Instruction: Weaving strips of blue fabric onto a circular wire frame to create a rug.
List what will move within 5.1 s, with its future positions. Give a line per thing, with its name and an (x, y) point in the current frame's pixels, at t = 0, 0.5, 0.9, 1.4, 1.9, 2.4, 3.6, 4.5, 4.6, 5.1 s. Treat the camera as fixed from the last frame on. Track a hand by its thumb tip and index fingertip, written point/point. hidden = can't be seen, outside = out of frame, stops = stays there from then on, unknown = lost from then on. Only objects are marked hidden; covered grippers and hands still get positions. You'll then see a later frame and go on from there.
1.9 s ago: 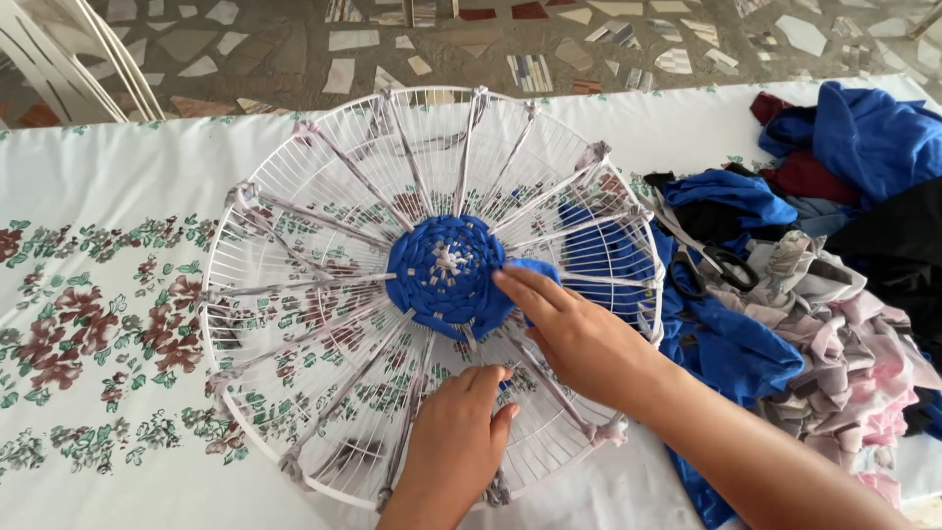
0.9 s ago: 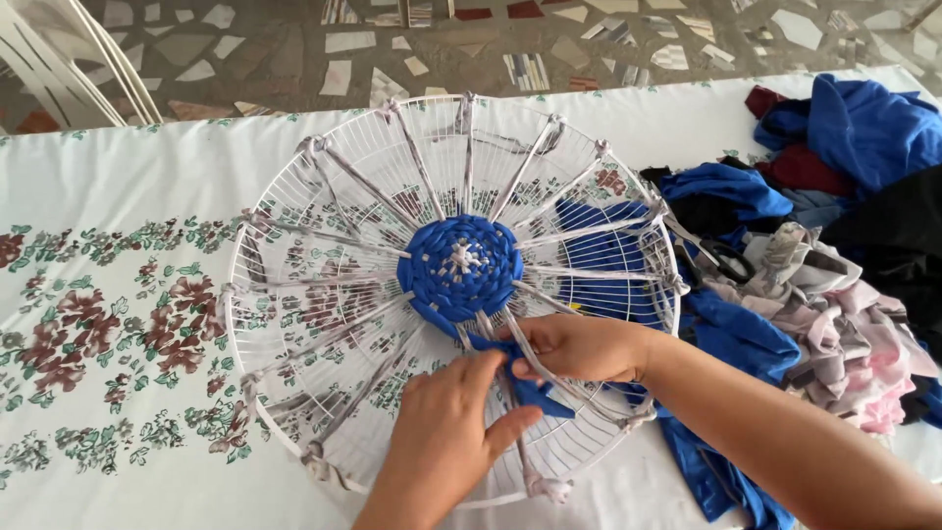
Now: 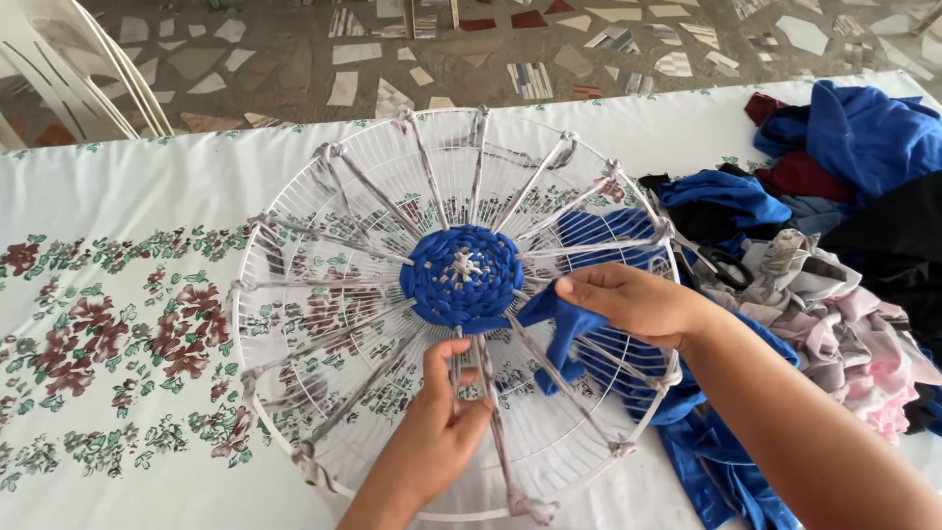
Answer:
short blue fabric strip: (556, 306) (565, 323) (609, 339) (594, 308) (598, 324) (494, 379) (503, 382) (530, 353) (519, 362) (500, 380)
left hand: (484, 406)/(461, 348) (538, 391)/(549, 378) (502, 340)/(517, 342) (535, 437)/(485, 371) (483, 473)/(492, 472) (478, 447)/(470, 402) (501, 466)/(456, 379) (500, 439)/(499, 394) (536, 454)/(529, 400) (527, 470)/(525, 462)
right hand: (566, 289)/(564, 318) (616, 322)/(597, 314) (717, 310)/(727, 295) (672, 296)/(664, 266) (755, 272)/(766, 259) (549, 377)/(560, 367) (548, 392)/(538, 396) (560, 359)/(530, 337) (550, 369)/(538, 356) (548, 428)/(494, 371)

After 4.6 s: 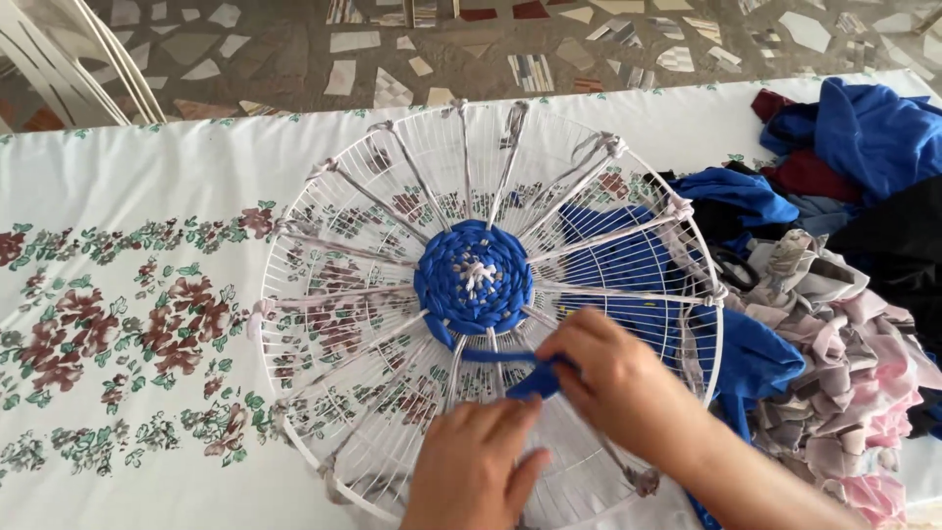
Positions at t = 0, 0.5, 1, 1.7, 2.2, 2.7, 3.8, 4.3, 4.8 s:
white circular wire frame with blue woven center: (480, 294) (477, 294) (474, 292) (471, 299) (473, 300) (471, 297) (457, 308) (458, 311) (466, 316)
short blue fabric strip: (527, 362) (505, 379) (572, 330) (527, 360) (524, 364) (509, 372) (521, 335) (522, 368) (541, 295)
left hand: (544, 456)/(537, 401) (532, 470)/(531, 462) (456, 485)/(478, 462) (517, 456)/(519, 392) (510, 465)/(524, 407) (505, 445)/(490, 386) (477, 465)/(484, 423) (529, 479)/(531, 408) (523, 490)/(538, 433)
right hand: (559, 370)/(547, 357) (555, 428)/(499, 370) (615, 334)/(612, 346) (566, 367)/(536, 324) (567, 341)/(541, 303) (536, 377)/(523, 375) (583, 321)/(565, 309) (564, 335)/(532, 332) (567, 292)/(563, 296)

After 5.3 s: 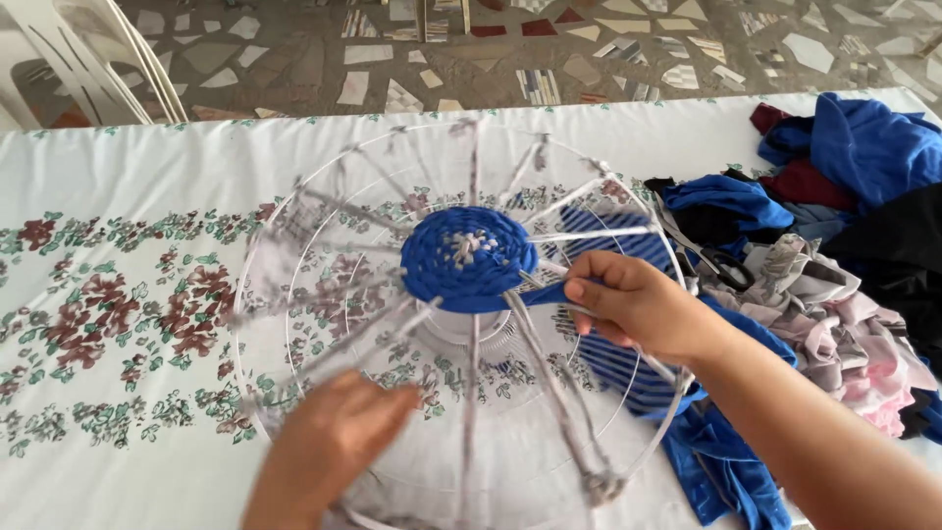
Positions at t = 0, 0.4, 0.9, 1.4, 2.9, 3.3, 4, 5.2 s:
white circular wire frame with blue woven center: (467, 283) (499, 321) (484, 303) (469, 287) stops
short blue fabric strip: (545, 294) (527, 377) (524, 345) (549, 317) (531, 318) (512, 300) (475, 298) (547, 312)
black-handled scissors: (702, 255) (702, 255) (702, 255) (702, 255) (702, 255) (693, 257) (703, 231) (600, 256)
left hand: (396, 413)/(414, 390) (469, 429)/(469, 401) (432, 437)/(460, 416) (544, 343)/(537, 333) (526, 341)/(512, 310) (502, 317)/(501, 303) (484, 308)/(474, 297) (554, 318)/(538, 295)
right hand: (571, 287)/(574, 302) (529, 387)/(540, 395) (543, 352)/(550, 357) (588, 319)/(578, 307) (564, 304)/(565, 307) (684, 261)/(705, 271) (713, 253)/(702, 261) (560, 316)/(569, 296)

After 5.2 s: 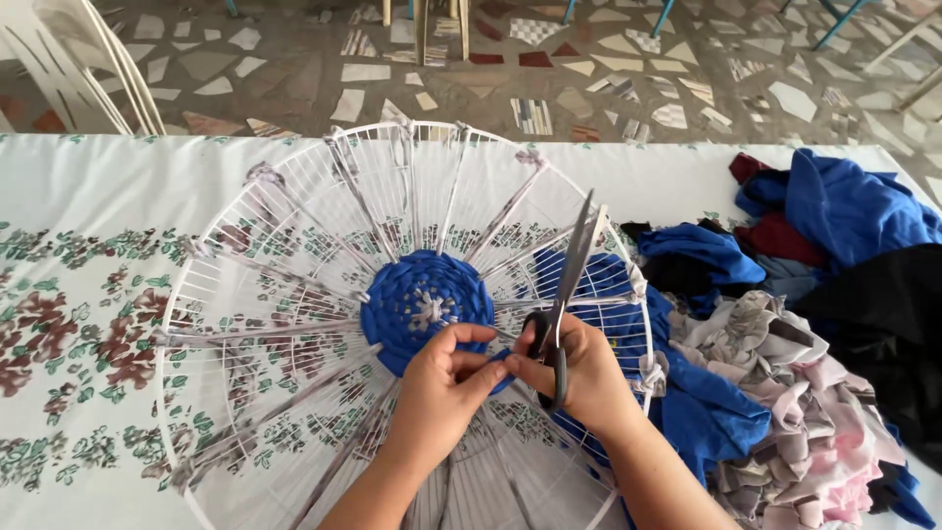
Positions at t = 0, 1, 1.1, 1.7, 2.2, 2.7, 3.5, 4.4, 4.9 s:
short blue fabric strip: (500, 362) (422, 303) (423, 304) (433, 315) (420, 318) (432, 331) (462, 342) (481, 377) (475, 377)
black-handled scissors: (559, 309) (478, 372) (479, 374) (477, 368) (474, 371) (479, 371) (566, 316) (556, 320) (562, 324)
left hand: (507, 370)/(494, 342) (418, 313)/(423, 304) (418, 312)/(421, 303) (431, 319)/(436, 309) (413, 311)/(421, 306) (430, 322)/(432, 325) (459, 351)/(468, 335) (487, 386)/(489, 366) (483, 381)/(486, 366)
right hand: (514, 368)/(525, 347) (479, 424)/(476, 418) (483, 422)/(477, 420) (478, 417)/(488, 426) (472, 425)/(487, 431) (482, 418)/(497, 427) (507, 377)/(522, 357) (509, 370)/(521, 352) (507, 384)/(522, 360)

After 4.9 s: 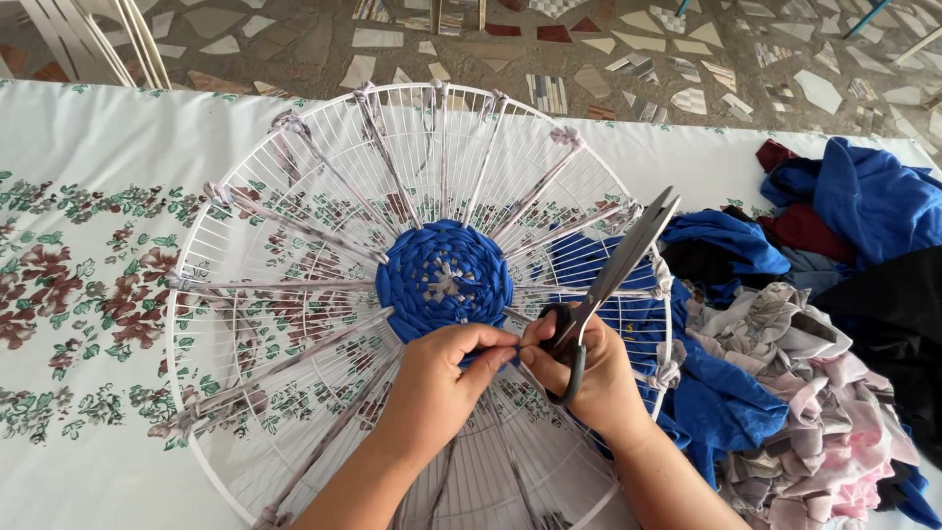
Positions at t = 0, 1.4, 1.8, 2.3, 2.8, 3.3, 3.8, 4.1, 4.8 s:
short blue fabric strip: (497, 355) (450, 303) (478, 395) (471, 404) (479, 386) (481, 429) (468, 421) (459, 416) (459, 416)
black-handled scissors: (589, 305) (560, 296) (460, 238) (661, 168) (714, 301) (846, 255) (633, 244) (619, 323) (619, 118)
long blue fabric strip: hidden hidden hidden hidden (702, 354) (709, 365) (558, 383) (528, 321) (493, 248)
left hand: (507, 358)/(510, 343) (441, 306)/(444, 281) (460, 410)/(479, 385) (467, 411)/(478, 395) (467, 398)/(476, 371) (491, 416)/(503, 384) (547, 391)/(547, 370) (500, 324)/(523, 301) (443, 315)/(433, 257)
right hand: (528, 363)/(545, 340) (519, 339)/(540, 323) (483, 291)/(488, 254) (660, 214)/(679, 206) (735, 362)/(741, 346) (726, 335)/(748, 303) (557, 357)/(576, 319) (613, 378)/(622, 362) (608, 182)/(627, 165)

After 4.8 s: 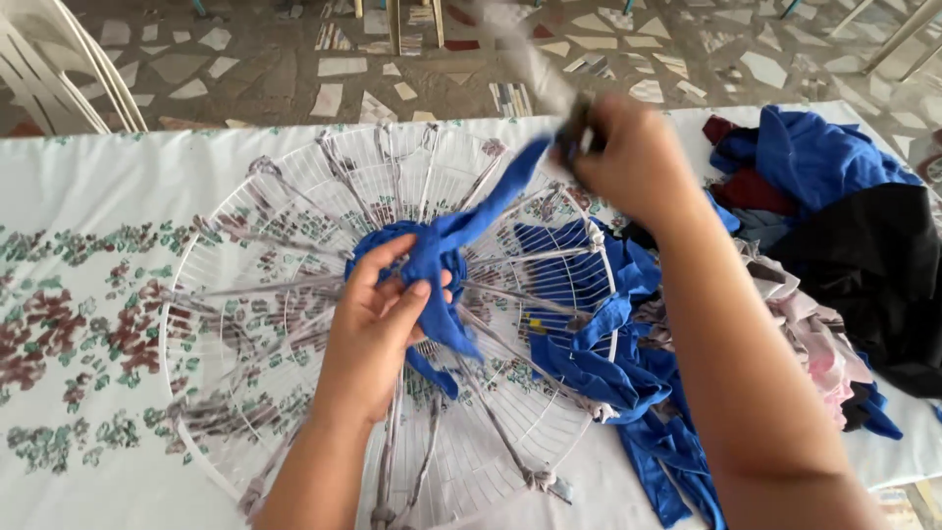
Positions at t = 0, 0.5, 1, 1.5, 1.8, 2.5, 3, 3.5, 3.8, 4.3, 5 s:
black-handled scissors: (559, 100) (648, 268) (820, 222) (553, 223) (557, 202) (533, 224) (540, 214) (543, 221) (543, 227) (525, 229) (553, 222)
long blue fabric strip: (464, 228) (472, 250) (465, 249) (468, 267) (470, 256) (473, 265) (464, 267) (461, 273) (462, 260) (463, 270) (469, 271)
left hand: (425, 291)/(411, 243) (404, 292)/(387, 238) (435, 318)/(363, 226) (427, 332)/(418, 267) (495, 341)/(491, 281) (485, 339)/(463, 288) (458, 329)/(457, 300) (444, 315)/(435, 293) (468, 336)/(467, 284) (459, 313)/(455, 298) (483, 323)/(451, 296)
right hand: (559, 158)/(573, 141) (638, 313)/(645, 302) (738, 269)/(779, 254) (517, 309)/(528, 283) (524, 295)/(524, 272) (504, 306)/(514, 281) (506, 296)/(515, 278) (497, 284)/(514, 267) (483, 306)/(496, 279) (482, 314)/(490, 289) (496, 295)/(506, 277)

